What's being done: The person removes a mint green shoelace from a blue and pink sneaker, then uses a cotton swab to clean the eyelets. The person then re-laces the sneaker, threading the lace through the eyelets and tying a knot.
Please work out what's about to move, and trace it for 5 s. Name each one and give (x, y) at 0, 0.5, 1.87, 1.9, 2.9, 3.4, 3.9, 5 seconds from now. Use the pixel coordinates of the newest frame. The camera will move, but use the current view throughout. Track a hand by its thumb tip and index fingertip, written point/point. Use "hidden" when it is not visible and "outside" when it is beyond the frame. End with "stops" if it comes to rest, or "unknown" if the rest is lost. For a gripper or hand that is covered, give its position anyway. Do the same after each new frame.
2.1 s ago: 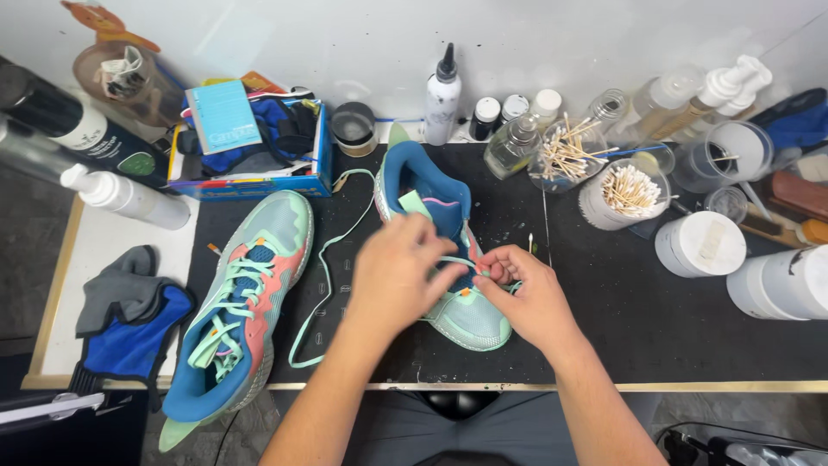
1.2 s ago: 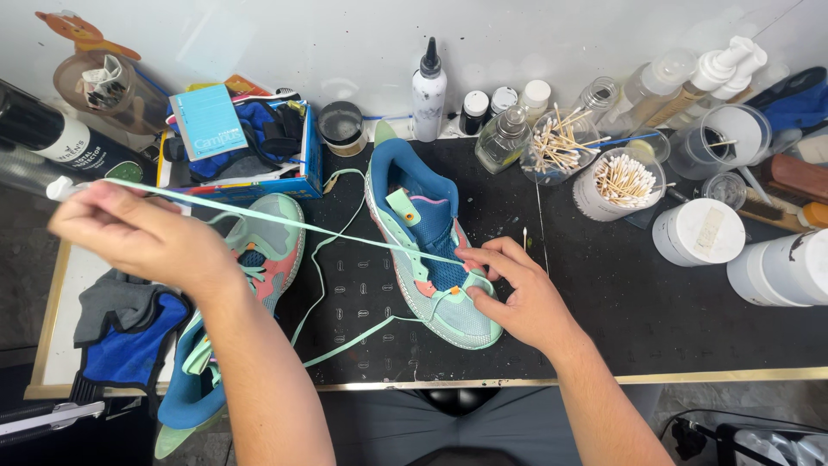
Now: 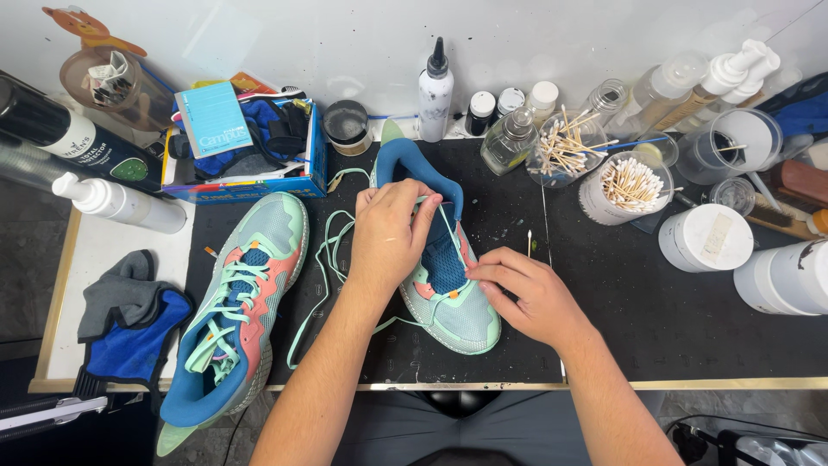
mint, blue and pink sneaker: (436, 246) (437, 247) (478, 247) (479, 246) (477, 247) (482, 241) stops
mint green shoelace: (331, 252) (331, 247) (348, 156) (347, 156) (352, 192) (404, 306) (407, 310) (416, 351)
left hand: (439, 200)/(428, 201) (427, 228)/(413, 213) (287, 160)/(272, 146) (281, 156)/(268, 142) (352, 234)/(344, 226) (472, 357)/(468, 351) (480, 372)/(477, 362) (469, 291)/(468, 282)
right hand: (483, 287)/(472, 276) (475, 299)/(465, 286) (480, 314)/(475, 293) (476, 315)/(472, 294) (489, 304)/(487, 292) (518, 299)/(506, 283) (506, 310)/(502, 286) (476, 304)/(486, 311)

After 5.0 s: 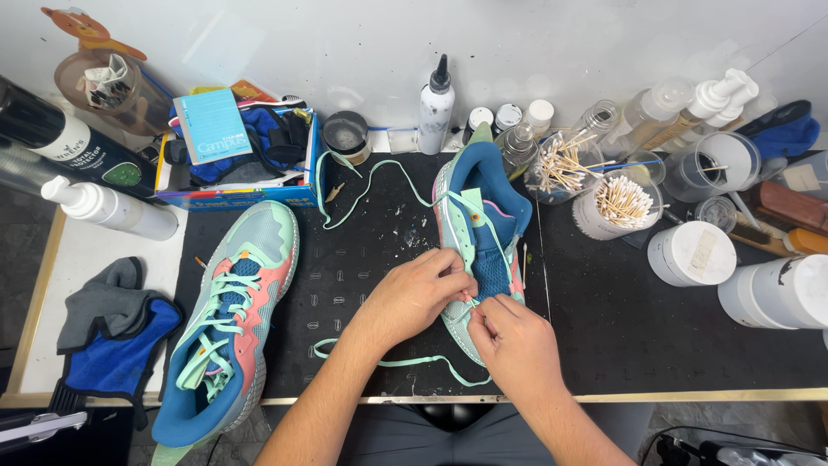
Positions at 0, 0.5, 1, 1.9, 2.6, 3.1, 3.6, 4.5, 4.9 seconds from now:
mint green shoelace: (414, 361) (411, 362) (434, 357) (378, 324) (425, 349) (400, 261) (347, 232) (416, 205) (399, 221)
left hand: (468, 301)/(467, 292) (463, 292)/(468, 281) (468, 279)/(459, 273) (475, 281)/(461, 281) (458, 245)/(458, 251) (349, 223)/(361, 215) (142, 130)/(92, 93) (440, 230)/(446, 214) (392, 228)/(370, 199)
right hand: (473, 314)/(483, 322) (469, 302)/(481, 303) (471, 295)/(478, 286) (474, 296)/(483, 287) (465, 286)/(466, 271) (475, 240)/(481, 231) (436, 293)/(439, 287) (468, 324)/(471, 309) (484, 322)/(484, 302)

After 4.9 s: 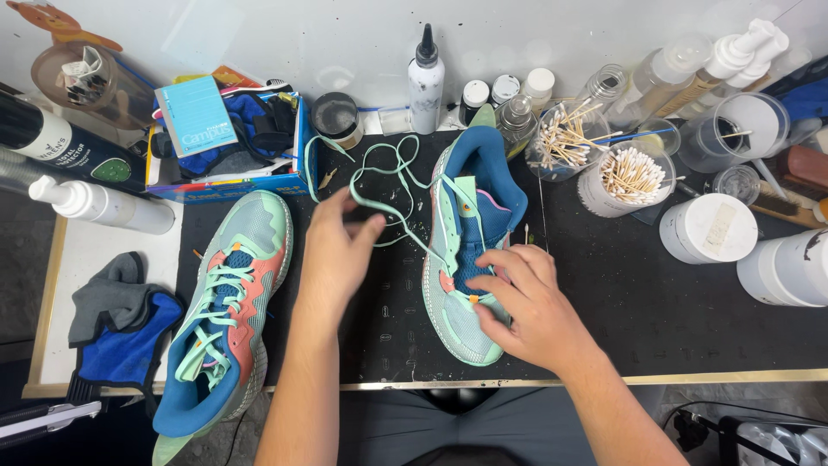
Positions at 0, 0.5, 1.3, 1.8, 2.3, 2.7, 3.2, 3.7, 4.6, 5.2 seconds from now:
mint, blue and pink sneaker: (470, 242) (463, 244) (467, 241) (468, 240) (469, 242) (471, 239) (469, 238) (471, 236) (496, 257) (497, 256)
mint green shoelace: (388, 207) (377, 198) (379, 194) (384, 193) (386, 188) (389, 189) (387, 181) (386, 178) (369, 180) (390, 204)
left hand: (379, 216)/(355, 187) (446, 303)/(442, 300) (422, 285)/(439, 263) (439, 261)/(429, 266) (439, 275)/(439, 265) (438, 274)/(445, 256) (443, 271)/(447, 257) (448, 267)/(445, 256) (278, 159)/(256, 143) (480, 275)/(470, 273)
right hand: (478, 310)/(476, 290) (479, 306)/(479, 299) (467, 298)/(466, 289) (453, 300)/(458, 294) (454, 298)/(461, 296) (463, 296)/(467, 292) (495, 300)/(489, 279) (491, 297)/(493, 289) (530, 313)/(530, 307) (521, 285)/(523, 264)

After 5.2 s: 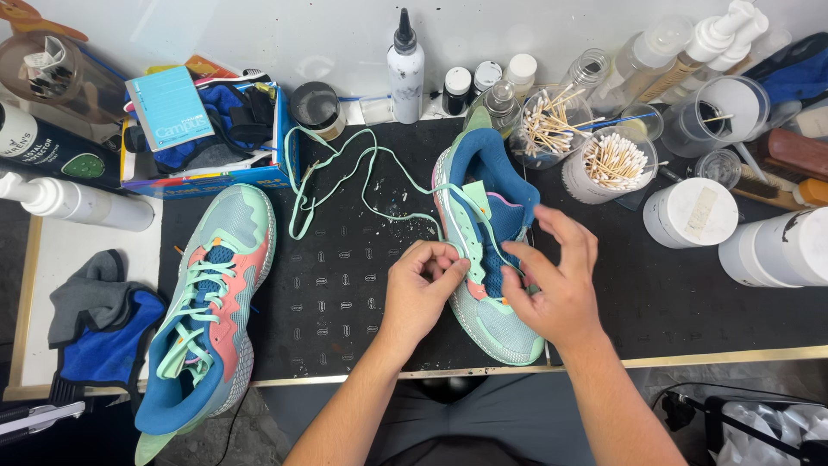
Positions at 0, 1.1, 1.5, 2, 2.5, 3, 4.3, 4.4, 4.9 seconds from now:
mint green shoelace: (375, 194) (435, 243) (435, 248) (418, 240) (422, 240) (417, 240) (397, 251) (398, 251) (404, 252)
left hand: (469, 263)/(459, 262) (435, 279)/(418, 264) (377, 242)/(369, 227) (481, 274)/(463, 271) (467, 282)/(458, 277) (471, 292)/(470, 289) (473, 272)/(469, 271) (471, 268)/(471, 263) (489, 305)/(486, 290)
right hand: (510, 272)/(511, 251) (563, 250)/(553, 249) (576, 239)/(573, 229) (554, 264)/(556, 243) (534, 273)/(533, 264) (525, 286)/(535, 279) (536, 270)/(539, 266) (537, 264)/(540, 260) (511, 300)/(511, 292)

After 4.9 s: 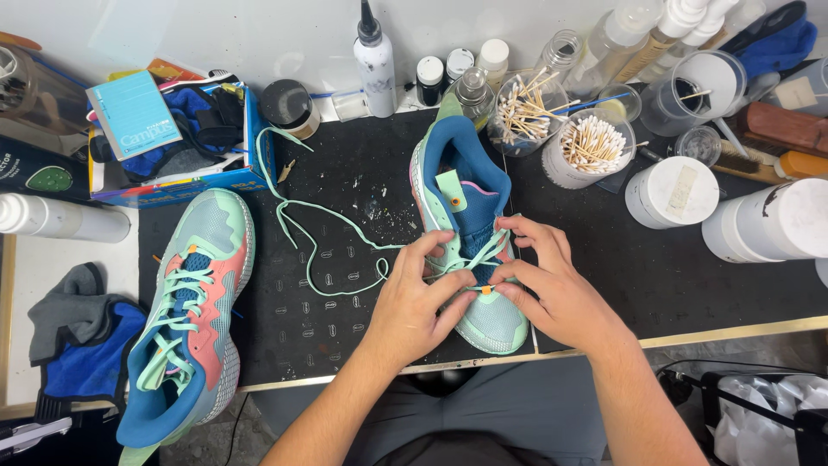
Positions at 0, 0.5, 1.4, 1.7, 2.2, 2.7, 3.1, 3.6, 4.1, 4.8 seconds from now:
mint green shoelace: (384, 249) (384, 245) (384, 245) (379, 248) (393, 247) (429, 253) (463, 255) (452, 211) (412, 226) (473, 252)
left hand: (473, 298)/(469, 283) (474, 292)/(469, 285) (467, 275)/(455, 265) (464, 281)/(439, 258) (446, 281)/(433, 270) (421, 253)/(418, 247) (409, 239)/(396, 212) (434, 158)/(429, 137) (440, 270)/(426, 256) (287, 203)/(271, 204)
right hand: (496, 292)/(496, 284) (495, 290)/(499, 287) (502, 284)/(510, 278) (517, 247)/(514, 227) (511, 247)/(517, 237) (508, 251)/(510, 226) (602, 207)/(600, 200) (487, 246)/(480, 235) (476, 266)/(485, 253) (783, 205)/(827, 183)

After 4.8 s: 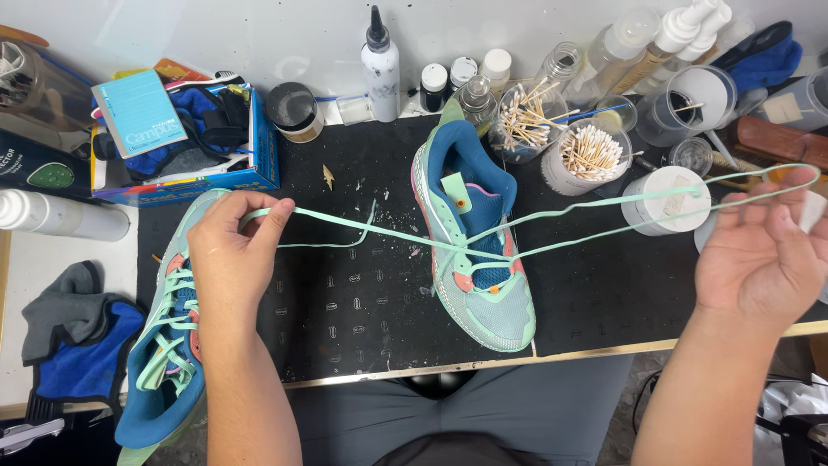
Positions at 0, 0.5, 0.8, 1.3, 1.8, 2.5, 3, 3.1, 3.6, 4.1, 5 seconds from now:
mint, blue and pink sneaker: (471, 233) (469, 235) (470, 235) (471, 235) (473, 234) (470, 231) (452, 228) (450, 230) stops
mint green shoelace: (472, 254) (390, 246) (485, 260) (491, 271) (522, 256) (498, 253) (464, 257) (454, 258) (446, 264) (446, 266) (455, 265)
left hand: (288, 202)/(271, 203) (482, 290)/(480, 267) (484, 282)/(476, 269) (478, 259)/(516, 217) (451, 271)/(448, 256) (289, 192)/(263, 174) (433, 254)/(421, 250) (424, 253)/(416, 249) (408, 256)/(404, 252) (417, 282)/(428, 281) (447, 291)/(441, 287)
right hand: (771, 212)/(814, 191) (559, 212)/(556, 185) (514, 251)/(510, 251) (505, 267)/(505, 259) (619, 226)/(607, 225) (741, 211)/(742, 185) (485, 268)/(491, 261) (480, 269)/(484, 263) (496, 266)/(473, 259) (477, 280)/(461, 274) (473, 286)/(478, 276)

